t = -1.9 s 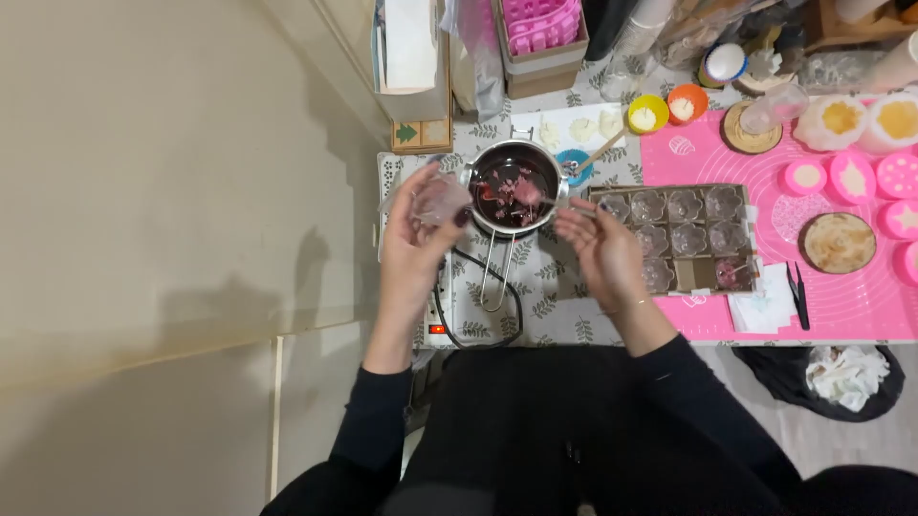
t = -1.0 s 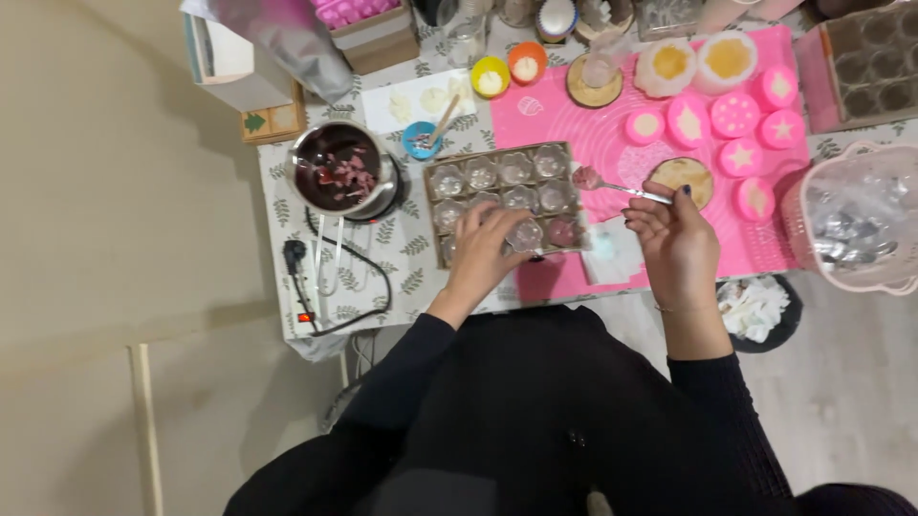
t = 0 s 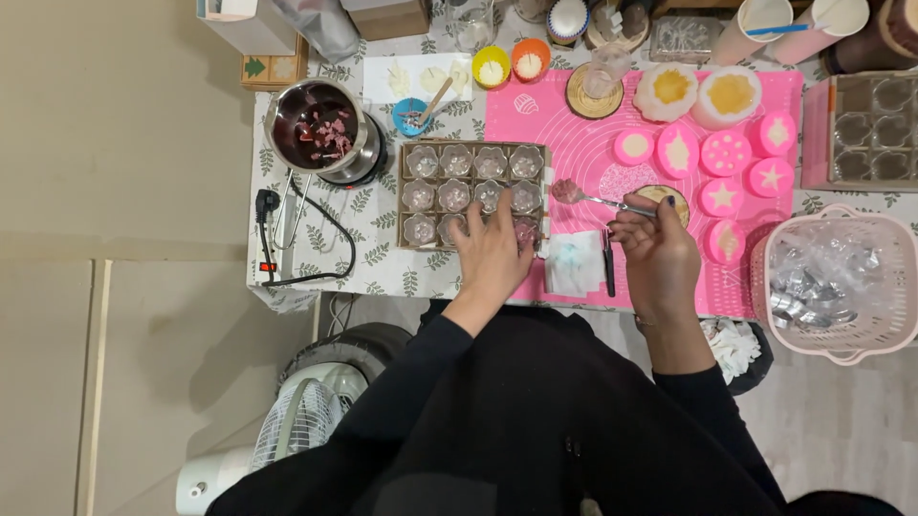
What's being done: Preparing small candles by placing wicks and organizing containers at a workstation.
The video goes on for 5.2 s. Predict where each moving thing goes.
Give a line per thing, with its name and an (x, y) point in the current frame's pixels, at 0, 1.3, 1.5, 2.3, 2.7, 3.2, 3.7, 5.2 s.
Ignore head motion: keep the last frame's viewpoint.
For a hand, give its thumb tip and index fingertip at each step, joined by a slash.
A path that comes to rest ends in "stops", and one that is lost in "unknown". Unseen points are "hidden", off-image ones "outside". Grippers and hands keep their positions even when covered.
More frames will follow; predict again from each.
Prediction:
metal spoon: (602, 202) (541, 170) (469, 147) (207, 89) (222, 100) (215, 91) (222, 81) (215, 83)
clear flower-shaped candle cup with pink wax: (525, 232) (427, 227) (334, 199) (218, 98) (213, 91) (230, 94) (234, 91) (203, 90)
left hand: (529, 242)/(504, 189) (416, 239)/(427, 197) (331, 204)/(331, 168) (238, 116)/(212, 74) (233, 107)/(200, 65) (244, 115)/(223, 75) (252, 98)/(227, 84) (225, 97)/(205, 81)
right hand: (669, 204)/(633, 200) (603, 156)/(566, 166) (523, 119)/(490, 136) (227, 78)/(228, 80) (231, 108)/(236, 97) (242, 108)/(235, 98) (246, 84)/(233, 62) (243, 104)/(223, 70)

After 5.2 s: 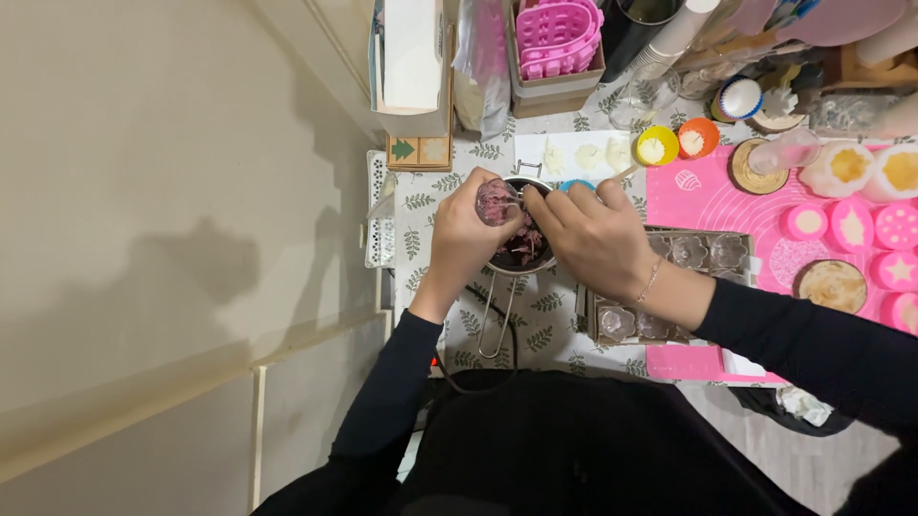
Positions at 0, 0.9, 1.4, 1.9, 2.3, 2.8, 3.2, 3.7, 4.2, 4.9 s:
metal spoon: (519, 198) (538, 196) (548, 196) hidden hidden hidden (530, 199) (535, 200) (540, 201) hidden
clear flower-shaped candle cup with pink wax: (496, 202) (518, 230) (520, 202) (527, 233) (529, 241) (518, 221) (522, 219) (531, 229) (530, 217) (533, 217)
left hand: (520, 209)/(500, 193) (531, 258)/(523, 230) (536, 235)/(528, 212) (531, 266)/(551, 219) (517, 270)/(513, 248) (521, 248)/(515, 211) (546, 232)/(521, 206) (541, 248)/(524, 213) (542, 229)/(527, 205) (541, 224)/(531, 199)
right hand: (551, 221)/(534, 186) (547, 215)/(538, 211) (559, 195)/(543, 171) (560, 220)/(558, 215) (563, 224)/(551, 226) (557, 196)/(536, 198) (567, 203)/(539, 198) (559, 203)/(545, 208) (549, 197)/(544, 200) (553, 189)/(539, 194)

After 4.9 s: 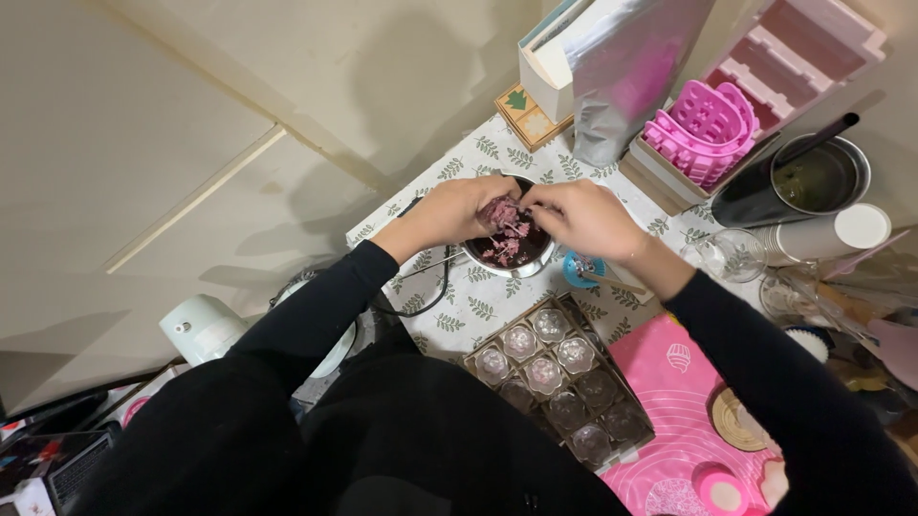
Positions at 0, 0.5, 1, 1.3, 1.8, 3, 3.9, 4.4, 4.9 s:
metal spoon: hidden hidden hidden hidden (534, 191) hidden hidden (522, 229) (514, 218)
clear flower-shaped candle cup with pink wax: (499, 214) (503, 215) (504, 212) (504, 209) (509, 202) (518, 213) (513, 207) (513, 205) (510, 196)
left hand: (500, 226)/(511, 200) (504, 237)/(519, 197) (505, 235)/(517, 196) (506, 229)/(518, 193) (516, 218)/(523, 183) (518, 224)/(535, 197) (511, 214)/(528, 195) (504, 221)/(527, 190) (498, 206)/(521, 171)
right hand: (535, 212)/(524, 206) (523, 218)/(515, 196) (532, 204)/(527, 205) (532, 198)/(529, 201) (543, 193)/(540, 188) (546, 207)/(537, 205) (531, 238)/(533, 239) (527, 247)/(525, 249) (516, 237)/(511, 237)

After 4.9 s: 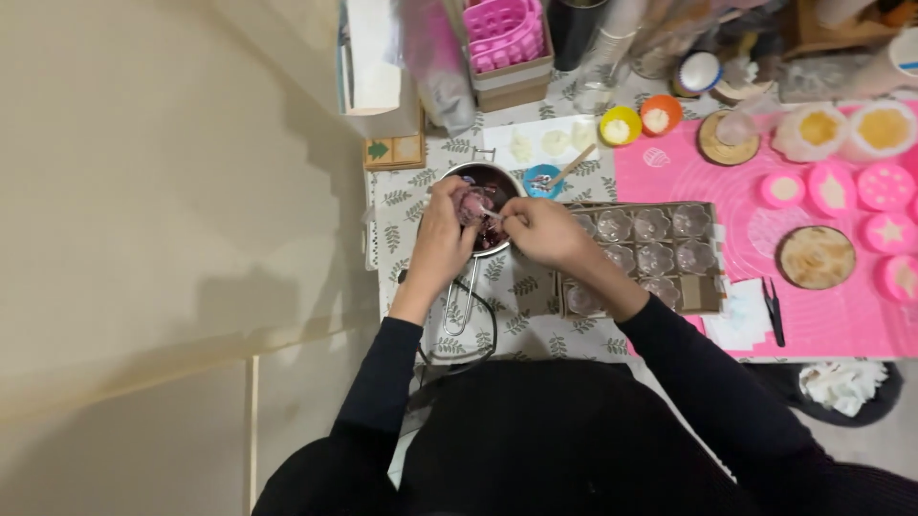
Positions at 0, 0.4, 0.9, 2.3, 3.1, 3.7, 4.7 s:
clear flower-shaped candle cup with pink wax: (473, 205) (472, 210) (482, 208) (455, 213) (470, 203) (457, 206) (448, 221)
left hand: (474, 221)/(460, 183) (472, 224)/(464, 191) (487, 223)/(472, 185) (469, 233)/(451, 192) (479, 215)/(453, 182) (476, 216)/(443, 193) (465, 234)/(440, 203)
right hand: (509, 221)/(505, 226) (495, 234)/(500, 235) (507, 243)/(511, 241) (531, 234)/(525, 223) (482, 235)/(485, 235) (474, 240)/(476, 232) (514, 231)/(510, 223)

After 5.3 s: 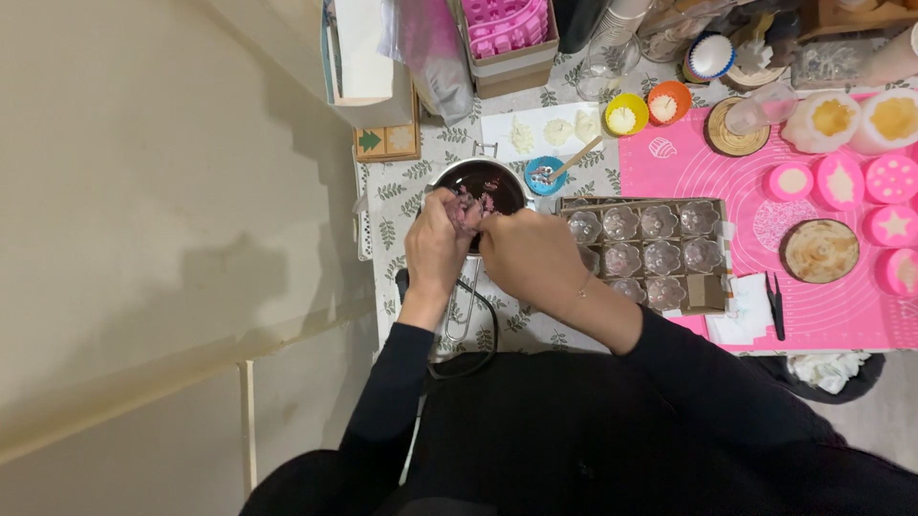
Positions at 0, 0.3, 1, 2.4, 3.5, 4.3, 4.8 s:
clear flower-shaped candle cup with pink wax: (465, 214) (463, 214) (463, 212) (478, 208) (443, 214) (475, 200) (453, 198)
left hand: (478, 208)/(449, 198) (477, 206)/(451, 204) (457, 215)/(438, 192) (478, 225)/(464, 188) (462, 217)/(437, 194) (489, 209)/(457, 184) (461, 219)/(436, 172)
right hand: (487, 235)/(494, 239) (491, 257)/(494, 251) (495, 229)/(504, 242) (498, 237)/(506, 239) (537, 223)/(535, 215) (499, 240)/(493, 224) (535, 216)/(536, 212)

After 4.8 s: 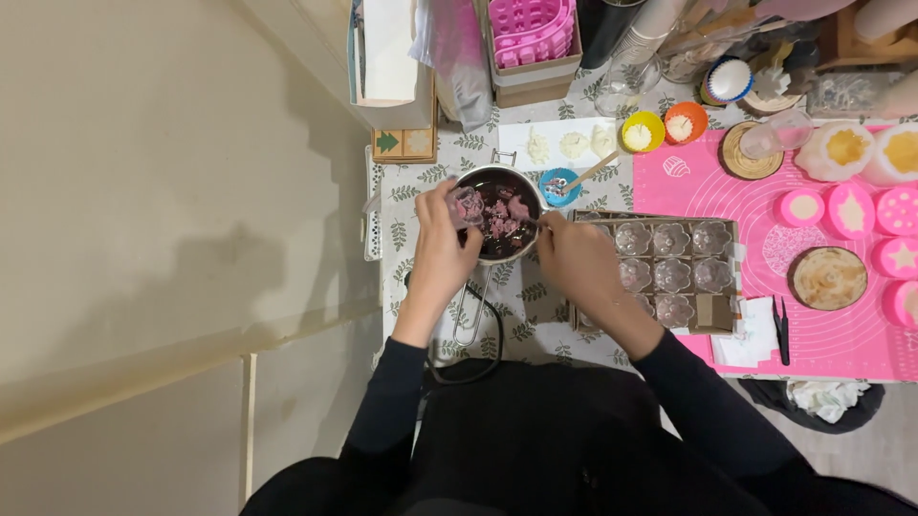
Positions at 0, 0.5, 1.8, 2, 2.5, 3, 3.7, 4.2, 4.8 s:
metal spoon: (534, 219) (509, 226) (539, 213) (512, 230) (524, 227) (533, 224) (514, 213) (517, 220) (510, 206)
clear flower-shaped candle cup with pink wax: (465, 206) (485, 212) (459, 225) (473, 227) (481, 219) (469, 225) (492, 224) (492, 229) (485, 215)
left hand: (471, 227)/(450, 180) (494, 230)/(479, 190) (476, 241)/(460, 208) (485, 247)/(474, 209) (498, 231)/(480, 207) (486, 241)/(469, 207) (509, 247)/(504, 210) (502, 249)/(506, 216) (506, 236)/(497, 201)
right hand: (543, 231)/(544, 227) (519, 235)/(520, 230) (552, 228)/(546, 220) (534, 250)/(527, 231) (511, 253)/(512, 251) (542, 234)/(546, 238) (541, 240)/(528, 219) (536, 218)/(528, 217) (527, 213)/(530, 210)

